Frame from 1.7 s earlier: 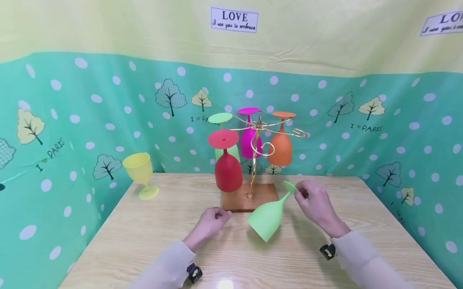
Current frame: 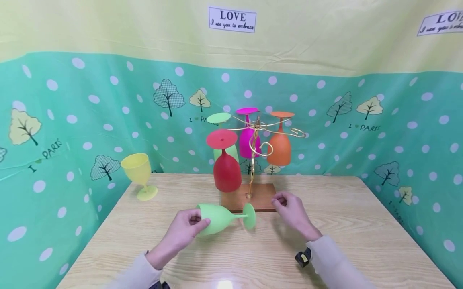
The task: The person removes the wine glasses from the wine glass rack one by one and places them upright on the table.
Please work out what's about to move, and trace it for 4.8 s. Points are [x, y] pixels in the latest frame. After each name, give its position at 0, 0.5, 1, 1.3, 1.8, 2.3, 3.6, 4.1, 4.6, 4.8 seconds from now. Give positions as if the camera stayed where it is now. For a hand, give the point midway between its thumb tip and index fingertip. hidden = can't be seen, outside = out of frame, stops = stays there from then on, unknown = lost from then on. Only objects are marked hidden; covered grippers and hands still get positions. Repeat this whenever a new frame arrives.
light green plastic wine glass: [219, 218] [198, 202] [183, 188] [174, 180] [171, 174] [173, 172] [165, 171] stops
left hand: [207, 223] [179, 207] [172, 186] [167, 177] [162, 171] [163, 170] [184, 173] [199, 187] [212, 197] [213, 199]

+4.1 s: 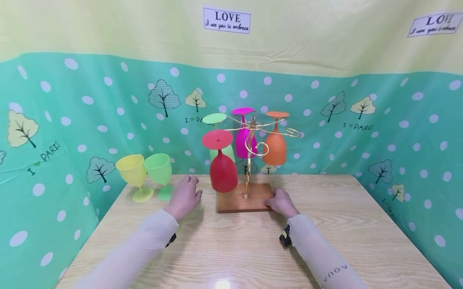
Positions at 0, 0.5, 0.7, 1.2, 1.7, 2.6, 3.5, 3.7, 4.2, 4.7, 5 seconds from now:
left hand: [196, 188] [208, 197] [210, 200] [213, 202] [215, 206] stops
right hand: [267, 200] [267, 200] [267, 199] [267, 199] [267, 200] [291, 161] [288, 123] [290, 117] [289, 112] [279, 110] [275, 111]

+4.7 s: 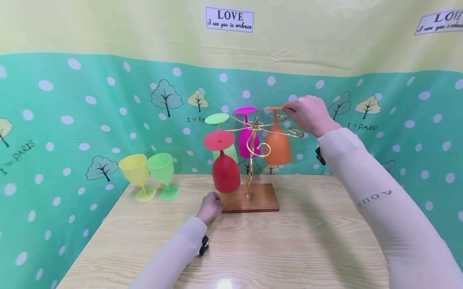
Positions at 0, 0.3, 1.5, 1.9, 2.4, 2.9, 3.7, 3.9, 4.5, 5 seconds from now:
orange plastic wine glass: [278, 144] [273, 143] [289, 144] [299, 149] [303, 163] [286, 186] [262, 207] [251, 209] [235, 212] [225, 210]
left hand: [218, 206] [219, 206] [219, 205] [219, 206] [218, 206] [218, 205] [226, 216] [229, 218] [216, 217] [206, 213]
right hand: [282, 110] [278, 111] [301, 112] [311, 115] [317, 132] [304, 158] [283, 182] [275, 185] [263, 196] [255, 206]

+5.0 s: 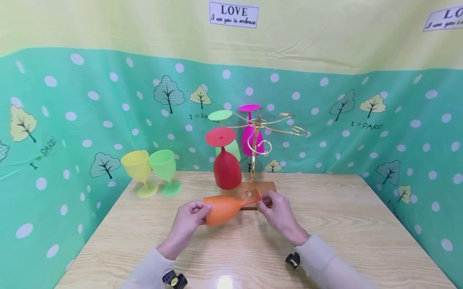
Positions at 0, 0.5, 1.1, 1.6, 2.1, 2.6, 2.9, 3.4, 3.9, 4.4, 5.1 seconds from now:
orange plastic wine glass: [226, 208] [210, 210] [173, 197] [155, 189] [150, 186] [150, 187] [152, 187] [141, 184] stops
left hand: [208, 211] [191, 210] [158, 196] [147, 185] [143, 182] [143, 182] [144, 181] [175, 170] [205, 151] [218, 143] [215, 132]
right hand: [257, 204] [266, 200] [276, 197] [276, 196] [273, 199] stops

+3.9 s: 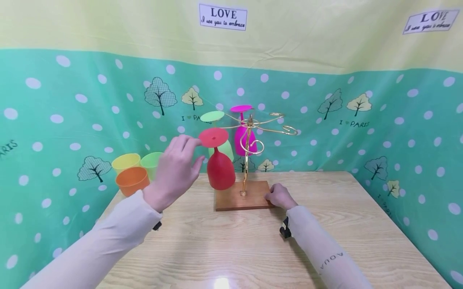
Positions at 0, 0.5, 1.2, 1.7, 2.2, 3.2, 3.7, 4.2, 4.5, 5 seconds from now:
red plastic wine glass: [220, 166] [221, 166] [217, 167] [218, 167] [225, 170] [239, 179] [230, 191] [215, 203] [211, 206] [217, 211]
left hand: [199, 151] [211, 143] [208, 132] [214, 130] [221, 133] [238, 140] [226, 153] [206, 166] [197, 173] [193, 180]

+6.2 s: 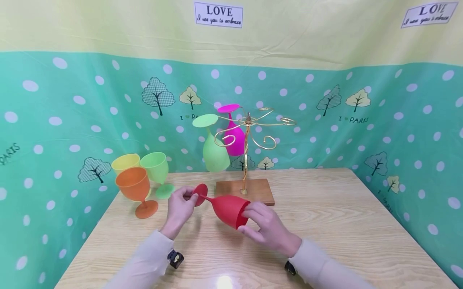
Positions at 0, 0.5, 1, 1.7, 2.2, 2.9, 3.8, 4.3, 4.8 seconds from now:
red plastic wine glass: [227, 209] [233, 205] [240, 201] [268, 192] [291, 171] [315, 158] [320, 161] stops
left hand: [194, 195] [199, 200] [207, 204] [219, 206] [214, 202] stops
right hand: [236, 225] [236, 228] [241, 221] [269, 210] [292, 183] [316, 161] [323, 160] stops

